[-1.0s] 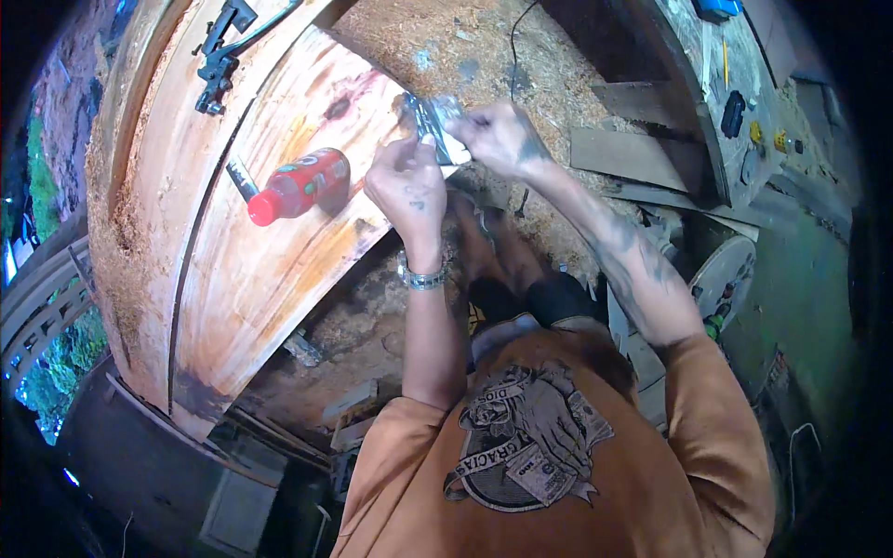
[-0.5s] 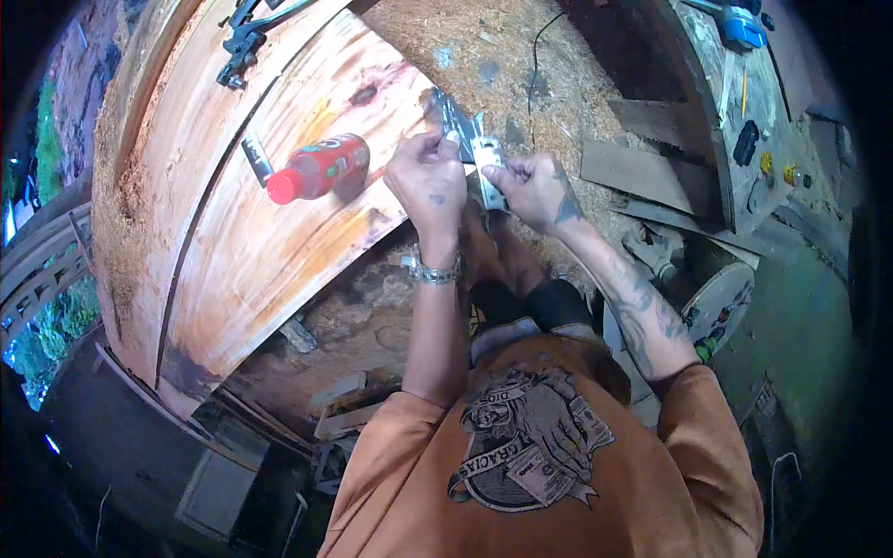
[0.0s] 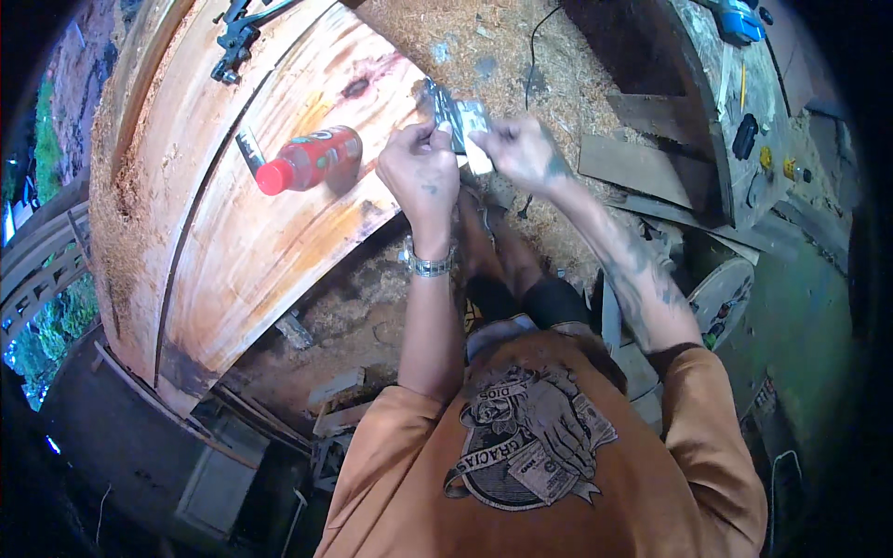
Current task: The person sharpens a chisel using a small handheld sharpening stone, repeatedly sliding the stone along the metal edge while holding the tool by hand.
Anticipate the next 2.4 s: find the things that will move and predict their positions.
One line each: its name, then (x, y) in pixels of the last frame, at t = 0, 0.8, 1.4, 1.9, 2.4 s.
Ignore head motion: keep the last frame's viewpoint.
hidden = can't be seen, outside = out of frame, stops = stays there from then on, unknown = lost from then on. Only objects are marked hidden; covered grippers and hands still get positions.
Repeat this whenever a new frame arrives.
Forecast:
small pale sharpening stone: (474, 137) (476, 134) (474, 130) (482, 165) (470, 125)

